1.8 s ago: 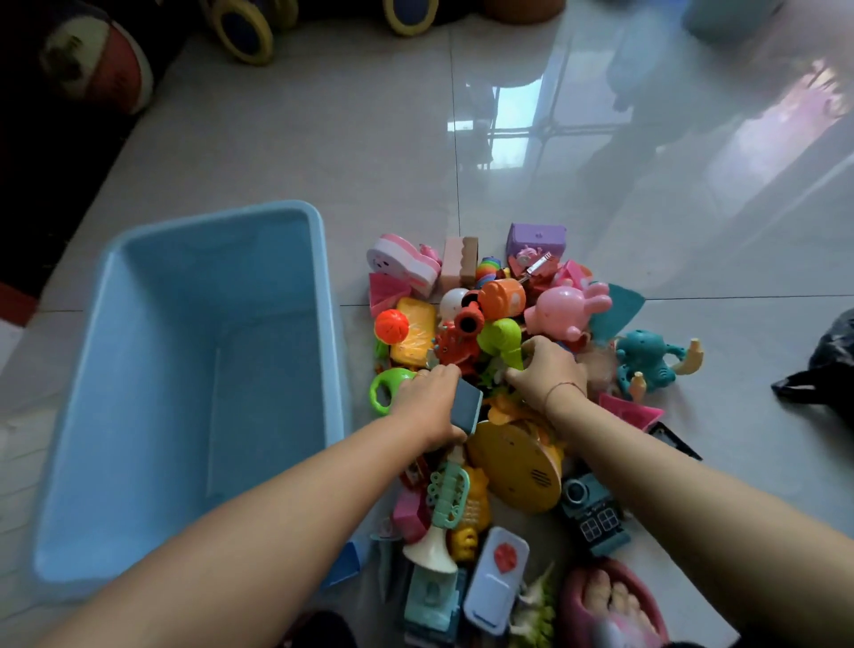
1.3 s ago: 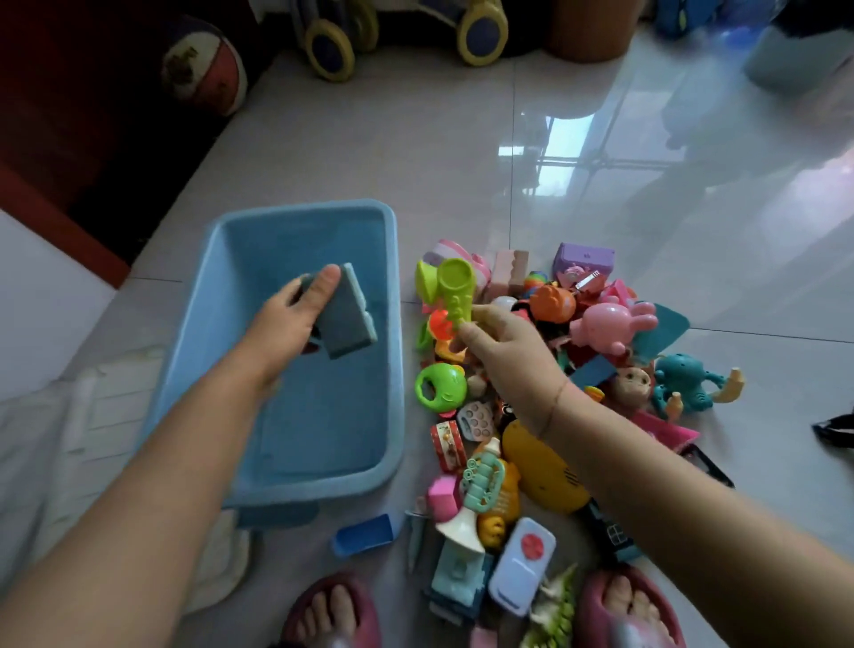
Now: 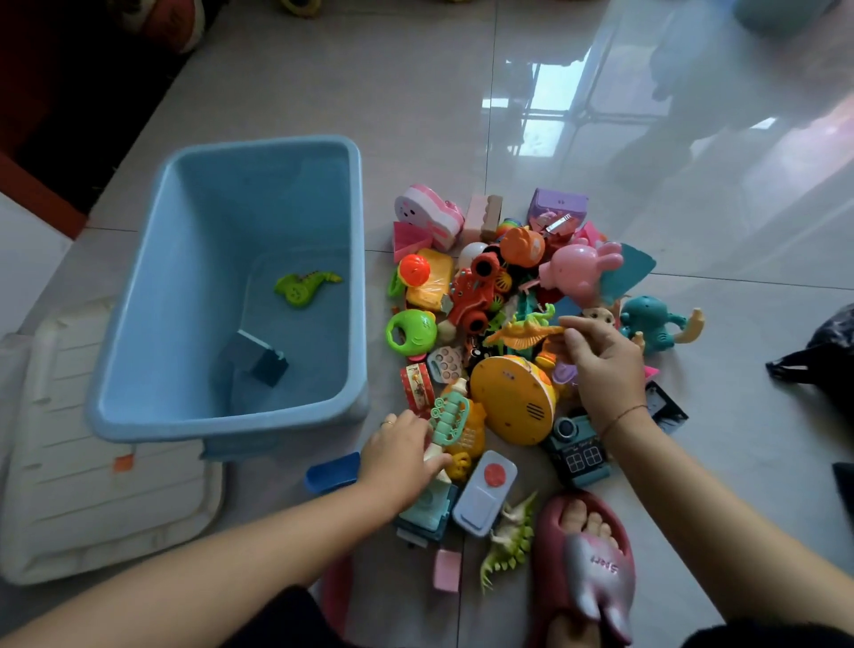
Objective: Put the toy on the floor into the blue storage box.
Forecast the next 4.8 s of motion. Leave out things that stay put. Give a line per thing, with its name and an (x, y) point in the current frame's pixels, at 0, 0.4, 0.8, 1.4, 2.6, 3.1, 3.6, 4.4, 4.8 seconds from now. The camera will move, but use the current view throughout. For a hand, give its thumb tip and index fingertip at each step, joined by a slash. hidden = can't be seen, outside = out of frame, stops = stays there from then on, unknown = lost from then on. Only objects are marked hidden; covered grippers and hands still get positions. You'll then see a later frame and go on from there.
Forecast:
mint toy trumpet: (448, 420) (453, 409) (266, 285) (262, 350) stops
orange and green dinosaur: (524, 333) (496, 312) (416, 236) (318, 378) stops
teal toy appliance: (427, 510) (427, 510) (427, 510) (427, 510) (200, 294) (302, 324) stops
white and gray toy with red dial: (486, 492) (486, 492) (486, 492) (486, 492) (270, 281) (289, 293) stops
pink wedge toy: (408, 431) (408, 431) (408, 431) (408, 431) (408, 431) (408, 431) (410, 437) (422, 399) (211, 347)
yellow animal toy phone: (467, 441) (467, 441) (467, 441) (467, 441) (467, 441) (467, 441) (447, 438) (507, 343) (306, 323)
left hand: (454, 448)/(430, 431) (440, 428)/(432, 416) (281, 321)/(272, 320) (361, 423)/(357, 409) (226, 325)/(150, 279) (421, 465)/(419, 434) (413, 432)/(393, 401) (412, 395)/(409, 358) (203, 353)/(202, 318)
right hand: (570, 330)/(558, 319) (549, 326)/(537, 312) (457, 278)/(452, 256) (473, 423)/(455, 406) (295, 290)/(315, 292) (454, 392)/(459, 369) (443, 450)/(460, 394) (518, 302)/(513, 310) (301, 296)/(318, 294)

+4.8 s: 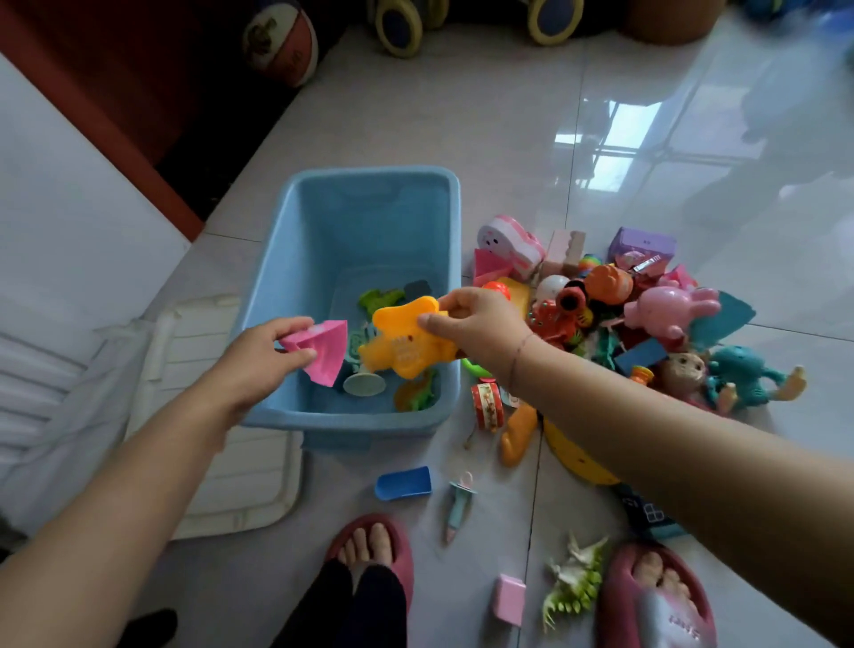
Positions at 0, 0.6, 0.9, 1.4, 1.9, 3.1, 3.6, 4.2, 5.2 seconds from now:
pink wedge toy: (319, 350) (338, 399) stops
yellow animal toy phone: (408, 338) (398, 394) stops
blue plastic scoop: (403, 484) (403, 484) (415, 482) (439, 469) (381, 336) (373, 387) stops
orange toy bread: (518, 433) (518, 433) (518, 433) (500, 469) (437, 294) (425, 357) stops
teal toy syringe: (458, 508) (458, 508) (458, 508) (458, 508) (458, 508) (500, 480) (322, 242) (375, 263) (375, 263)
red rattle drum: (487, 405) (487, 405) (487, 405) (487, 405) (487, 405) (532, 404) (368, 274) (344, 312) (344, 312)
round green toy: (488, 357) (488, 357) (488, 357) (488, 357) (488, 357) (488, 357) (488, 357) (488, 357) (490, 379)
small pop-button game toy: (518, 390) (518, 390) (518, 390) (518, 390) (518, 390) (518, 390) (518, 390) hidden (550, 401)
left hand: (314, 355)/(314, 323) (517, 464)/(524, 436) (421, 502)/(418, 452) (438, 484)/(441, 451) (400, 363)/(377, 312) (509, 475)/(514, 463) (345, 237)/(323, 209) (555, 397)/(559, 359) (509, 392)/(487, 369)
right hand: (414, 313)/(426, 313) (527, 437)/(524, 398) (536, 452)/(502, 415) (513, 465)/(502, 445) (438, 314)/(452, 269) (536, 409)/(538, 403) (389, 253)/(389, 214) (516, 385)/(510, 363) (551, 425)/(561, 382)

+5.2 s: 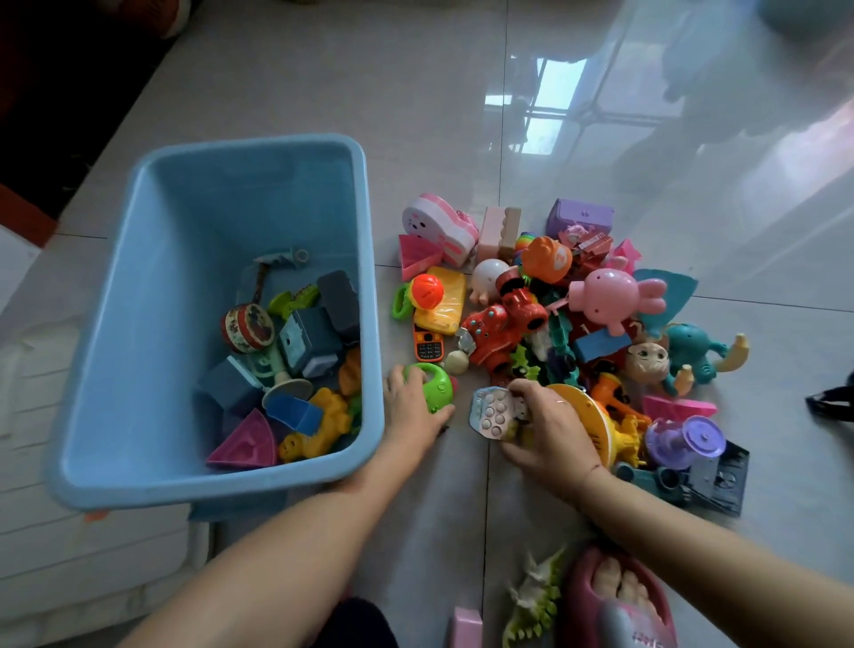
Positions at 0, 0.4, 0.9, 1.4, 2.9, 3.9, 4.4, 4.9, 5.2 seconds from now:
round green toy: (430, 386) (440, 357) (318, 300) (250, 268) stops
small pop-button game toy: (495, 413) (517, 253) (409, 254) (337, 254) (337, 254) (337, 254) (337, 254) hidden hidden
red big-wheeled toy car: (502, 325) (502, 325) (502, 325) (502, 325) (366, 178) (287, 247) (222, 227) (240, 356) (256, 389)
green and purple robot toy: (558, 347) (558, 347) (558, 347) (558, 347) (584, 261) (659, 292) (436, 242) (307, 252) (302, 258)
yellow round-based toy lamp: (584, 422) (584, 422) (584, 422) (584, 422) (519, 323) (511, 359) stops
left hand: (452, 400)/(425, 376) (483, 408)/(440, 335) (324, 230)/(276, 192) (516, 358)/(481, 315) (410, 207)/(376, 211) (315, 259)/(291, 269) (257, 240)/(225, 256) (255, 366)/(215, 374) (264, 387)/(228, 401)
right hand: (499, 439)/(506, 388) (487, 302)/(530, 235) (383, 230)/(415, 178) (542, 352)/(561, 317) (610, 265)/(630, 224) (682, 306)/(704, 283) (458, 242)/(458, 236) (299, 226)/(325, 204) (304, 201)/(334, 179)

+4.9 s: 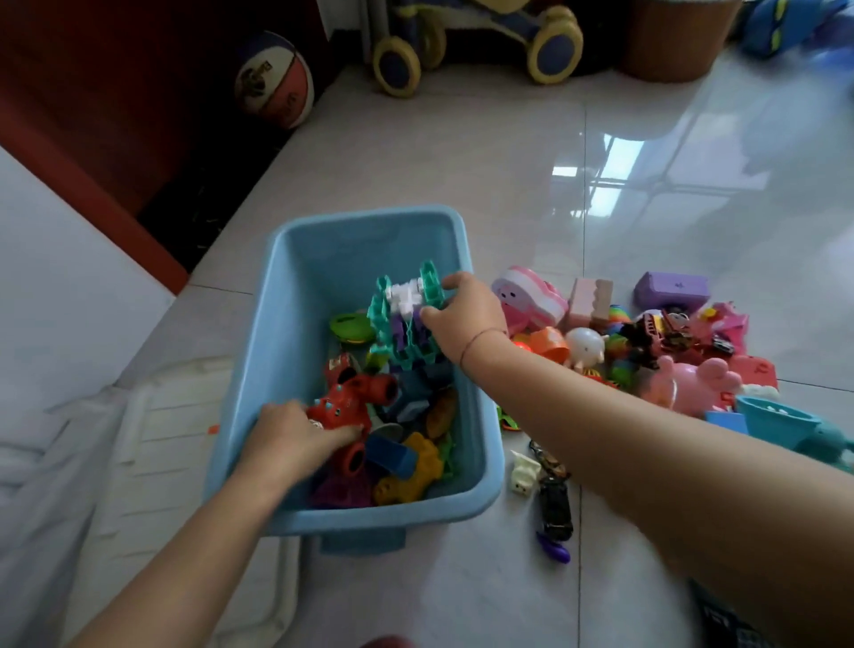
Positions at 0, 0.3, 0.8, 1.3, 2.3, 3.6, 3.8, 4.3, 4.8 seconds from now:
red big-wheeled toy car: (348, 412) (359, 444) (352, 450) stops
white cat figurine: (524, 473) (524, 473) hidden hidden (552, 482) (305, 433) (305, 433) hidden hidden
orange toy hammer: (670, 515) (670, 515) (670, 515) (670, 515) (616, 444) (419, 419) stops
small purple toy eggplant: (554, 548) (554, 548) (554, 548) (554, 548) (554, 548) (534, 536) (561, 537) (478, 479) (391, 419)
black toy car: (555, 508) (555, 508) (555, 508) (555, 508) (555, 508) (560, 521) (590, 521) (430, 403) (438, 480)
small patterned toy car: (548, 460) (548, 460) (548, 460) (548, 460) (548, 460) (548, 460) (548, 460) (557, 469) (566, 479)
left hand: (364, 423)/(324, 427) (371, 444)/(332, 453) (613, 461)/(601, 422) (579, 536)/(545, 439) (592, 501)/(565, 487) (550, 538)/(535, 516) (587, 548)/(577, 534) (410, 382)/(374, 356) (579, 498)/(583, 448)
right hand: (421, 299)/(442, 279) (428, 278)/(451, 257) (683, 418)/(684, 402) (629, 526)/(655, 478) (612, 452)/(611, 416) (566, 526)/(560, 500) (595, 517)/(592, 505) (496, 375)/(489, 358) (705, 524)/(716, 506)

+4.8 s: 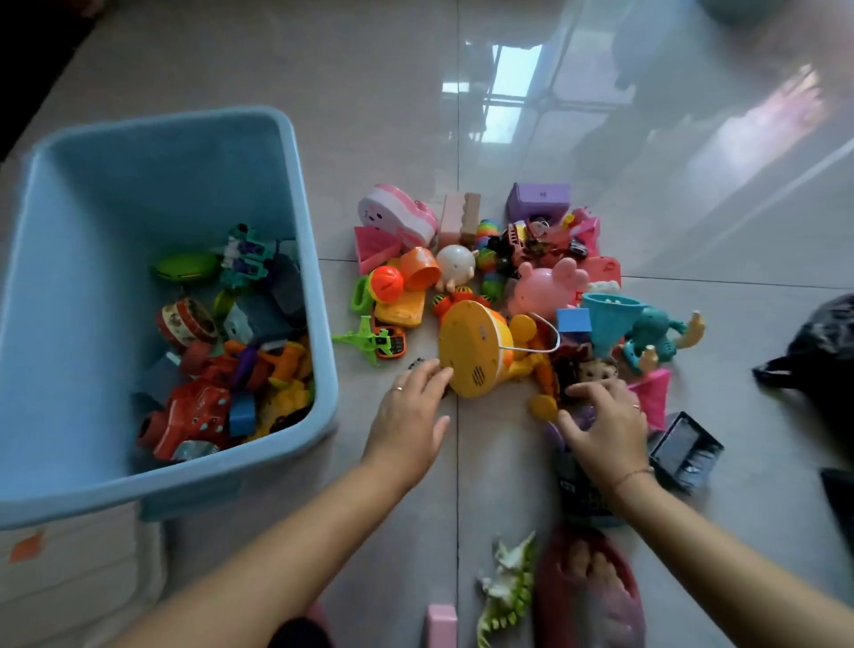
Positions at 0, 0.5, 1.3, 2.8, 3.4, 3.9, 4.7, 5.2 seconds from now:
small patterned toy car: (443, 395) (451, 404) (97, 242) hidden hidden hidden hidden hidden
purple toy goblet: (574, 422) (556, 430) (178, 259) (197, 299) stops
light pink block: (442, 625) (442, 625) hidden (402, 448) (160, 387) (141, 379) stops
dark teal toy house: (584, 488) (584, 488) (584, 488) (531, 415) (200, 346) (266, 390) stops
green and white stegosaurus: (506, 589) (506, 589) (506, 589) (506, 589) (506, 589) (506, 589) (515, 594) (457, 517)
dark gray hollow toy box: (686, 450) (686, 450) (686, 450) (686, 450) hidden hidden (671, 445) (628, 432)
left hand: (447, 411)/(450, 363) (444, 413)/(434, 398) (79, 219)/(62, 259) (432, 485)/(404, 408) (130, 419)/(131, 361) (223, 421)/(234, 380) (487, 592)/(493, 584) (438, 520)/(437, 517)
right hand: (558, 412)/(567, 395) (539, 440)/(559, 404) (197, 235)/(249, 222) (545, 444)/(509, 382) (201, 410)/(221, 318) (432, 395)/(425, 380) (648, 481)/(691, 421) (707, 436)/(602, 430)

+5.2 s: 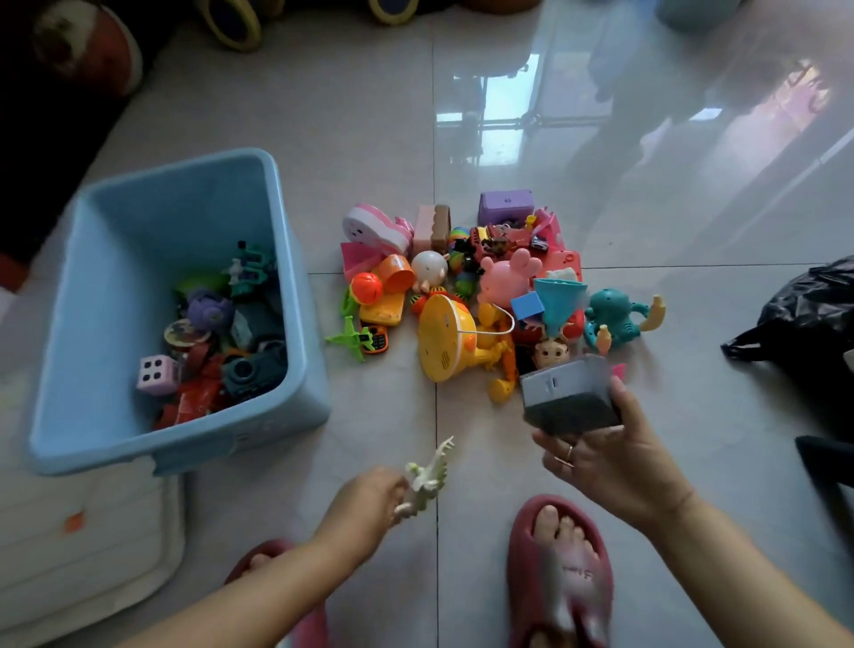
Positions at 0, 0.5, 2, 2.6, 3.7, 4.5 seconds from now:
green and white stegosaurus: (424, 481) (119, 263) hidden hidden hidden hidden
dark gray hollow toy box: (571, 395) (287, 248) (214, 253) stops
pink wedge toy: hidden hidden (561, 400) (562, 426) (232, 288) (232, 288)
doll with teal skirt: (556, 318) (556, 318) (556, 318) (556, 335) (140, 260) (174, 268)
left hand: (408, 485)/(410, 485) (106, 294)/(135, 290) (533, 396)/(537, 347) (565, 375)/(553, 366) (163, 269)/(131, 259) (492, 360)/(498, 312)
right hand: (610, 378)/(541, 391) (262, 199)/(235, 258) (557, 405)/(581, 355) (546, 421)/(536, 369) (320, 262)/(318, 232) (542, 352)/(577, 344)

